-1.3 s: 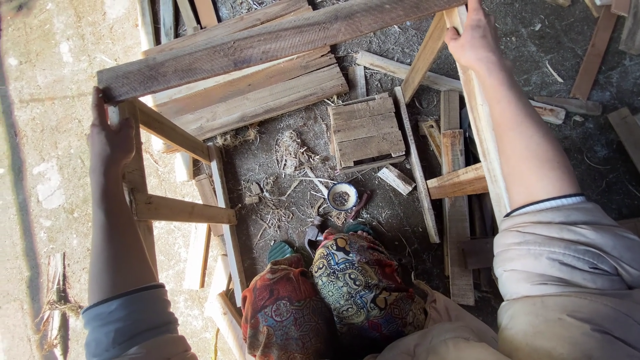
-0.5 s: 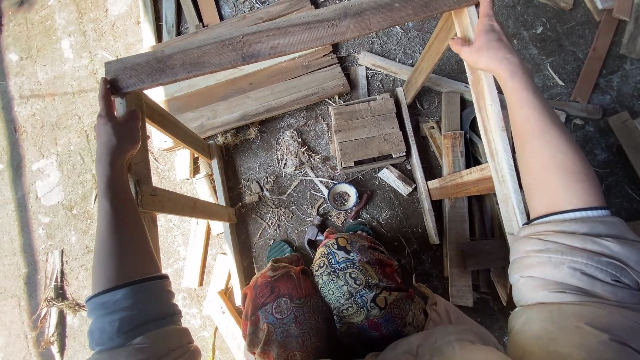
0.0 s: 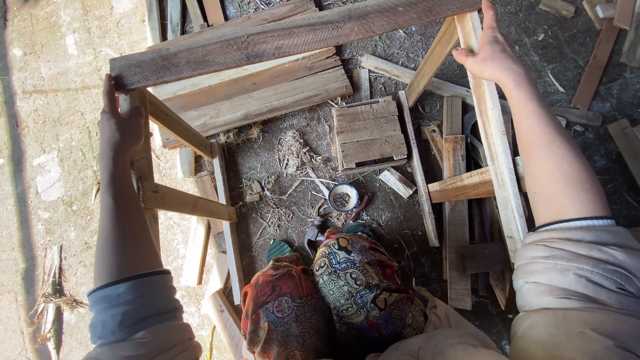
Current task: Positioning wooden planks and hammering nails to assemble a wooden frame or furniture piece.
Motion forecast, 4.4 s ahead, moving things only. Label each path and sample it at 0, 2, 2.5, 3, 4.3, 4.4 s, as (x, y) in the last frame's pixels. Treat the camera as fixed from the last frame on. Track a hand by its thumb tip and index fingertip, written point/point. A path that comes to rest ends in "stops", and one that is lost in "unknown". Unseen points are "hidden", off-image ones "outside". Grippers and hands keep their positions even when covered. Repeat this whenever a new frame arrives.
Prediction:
long dark wooden plank: (297, 34) (308, 39) (309, 39) (306, 41) stops
light wooden side frame: (473, 152) (455, 157) stops
light wooden side frame: (179, 188) (188, 200) (188, 199) (190, 203) (194, 203) (198, 200)
left hand: (132, 113)/(108, 75) (140, 117)/(112, 80) (144, 117)/(118, 82) (148, 113)/(119, 83) (148, 107)/(126, 83) (152, 107)/(123, 80)

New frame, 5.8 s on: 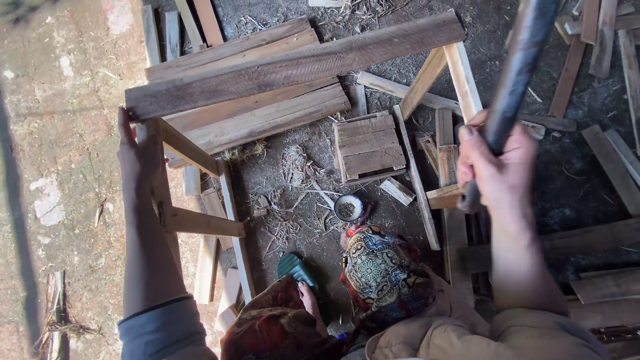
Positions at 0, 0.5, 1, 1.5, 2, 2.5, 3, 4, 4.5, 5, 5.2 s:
claw hammer with dark handle: (510, 90) (482, 17) (470, 17) (466, 23) (477, 26) (357, 174) (279, 191) (282, 229) stops
light wooden side frame: (448, 160) (448, 160) (459, 145) (423, 132) (423, 132) (423, 132) (423, 132) (424, 149) (434, 158) (453, 158) (457, 158)
left hand: (154, 120)/(121, 108) (153, 126)/(119, 104) (151, 130)/(120, 105) (156, 129)/(122, 101) (152, 123)/(122, 101) (151, 126)/(117, 100) (151, 124)/(115, 100) (155, 115)/(125, 97) (152, 122)/(127, 101) (147, 138)/(118, 110) (149, 137)/(117, 112)
right hand: (466, 132)/(470, 123) (459, 18)/(465, 11) (450, 27)/(455, 23) (447, 37)/(453, 36) (454, 40)/(460, 36) (347, 179)/(351, 188) (268, 196)/(280, 180) (396, 87)/(425, 40) (407, 78)/(431, 30) (437, 73)/(469, 22) (435, 71)/(450, 36)

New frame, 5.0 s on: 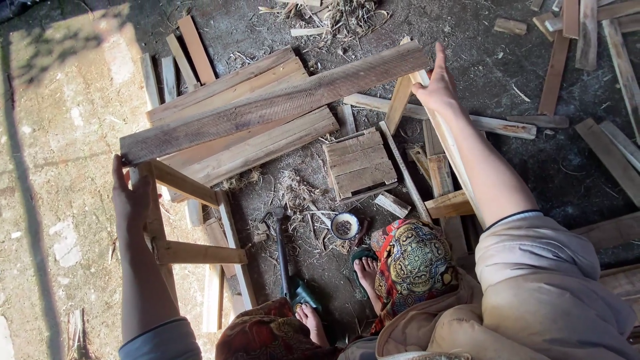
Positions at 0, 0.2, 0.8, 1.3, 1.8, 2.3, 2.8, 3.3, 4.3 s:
long dark wooden plank: (275, 103) (277, 103) (278, 102) (279, 100) (274, 101) (284, 95) (297, 92) stops
light wooden side frame: (435, 175) (438, 175) (438, 175) (438, 175) (436, 175) (440, 172) (446, 157) stops
light wooden side frame: (192, 240) (194, 240) (194, 241) (194, 241) (191, 243) (198, 240) (205, 241) stops
left hand: (145, 178)/(117, 155) (147, 177)/(117, 156) (147, 182)/(118, 157) (147, 181)/(118, 158) (144, 183)/(113, 160) (126, 163)/(130, 152) (133, 157)/(141, 154) stops
right hand: (417, 90)/(442, 40) (415, 88)/(426, 54) (412, 68)/(419, 58) (415, 74)/(423, 40) (413, 41)/(403, 40) (421, 36)/(412, 35) (429, 29)/(419, 30) (432, 27)/(420, 28) (426, 27)/(416, 23)

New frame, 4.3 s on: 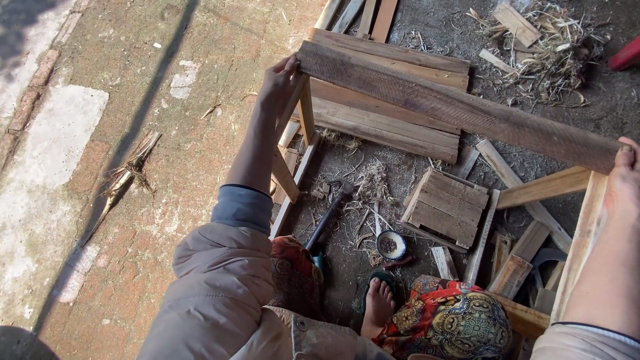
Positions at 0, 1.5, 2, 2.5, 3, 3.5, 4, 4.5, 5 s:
long dark wooden plank: (460, 109) (463, 115) (445, 105) (462, 112) (457, 108) (463, 109) stops
claw hammer with dark handle: (328, 216) (328, 216) (325, 223) (350, 218) (360, 157) (345, 94) (345, 83) (352, 87) (354, 88)
light wooden side frame: (542, 268) (492, 230) stops
left hand: (292, 59)/(301, 56) (295, 63)/(301, 56) (307, 60)/(309, 55) (305, 65)/(309, 57) (303, 60)/(308, 51) (305, 61)/(310, 53) (305, 62)/(310, 54) (305, 61)/(310, 54) (300, 60)/(306, 52)
right hand: (629, 147)/(621, 136) (333, 238)/(328, 229) (309, 242)/(311, 237) (345, 223)/(344, 226) (365, 172)/(359, 171) (336, 89)/(340, 93) (337, 81)/(340, 84) (341, 88)/(343, 87) (345, 85)/(344, 83)

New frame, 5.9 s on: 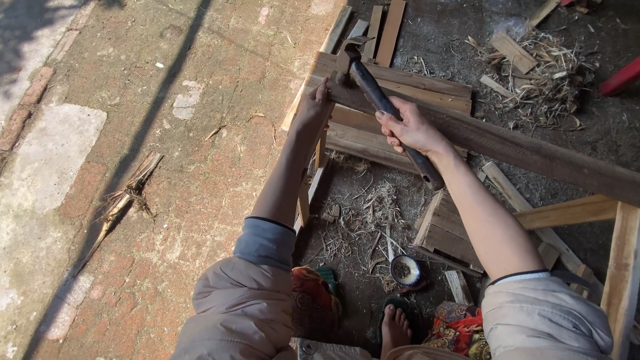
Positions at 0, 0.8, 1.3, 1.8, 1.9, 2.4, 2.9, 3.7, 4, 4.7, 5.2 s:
left hand: (325, 87)/(329, 80) (326, 86)/(331, 84) (329, 87)/(335, 86) (326, 86)/(331, 83) (325, 87)/(330, 84) (326, 85)/(330, 82) (327, 85)/(331, 81) (334, 106)/(327, 84) (333, 109)/(329, 83) stops
right hand: (378, 113)/(373, 109) (375, 115)/(370, 110) (380, 115)/(373, 108) (379, 116)/(372, 110) (382, 113)/(376, 108) (382, 118)/(379, 118) (373, 113)/(378, 119) (372, 116)/(379, 123) (370, 116)/(377, 123) (369, 116)/(373, 113) (372, 111)/(372, 117)

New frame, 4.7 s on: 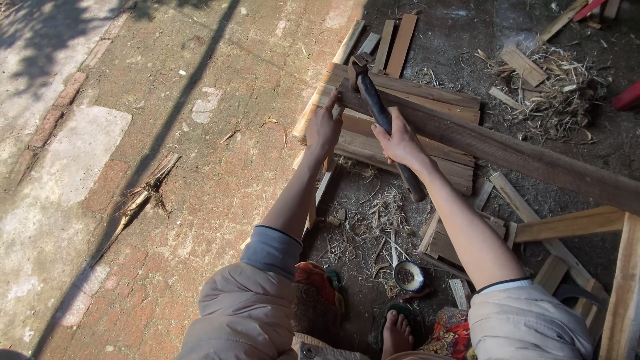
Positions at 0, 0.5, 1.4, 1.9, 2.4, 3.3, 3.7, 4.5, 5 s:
right hand: (376, 125)/(381, 121) (380, 120)/(379, 126) (371, 127)/(373, 131) (374, 123)/(374, 126) (377, 124)/(376, 126) (376, 124)/(376, 125) (379, 124)/(378, 126) (387, 120)/(384, 116) (386, 116)/(384, 112)

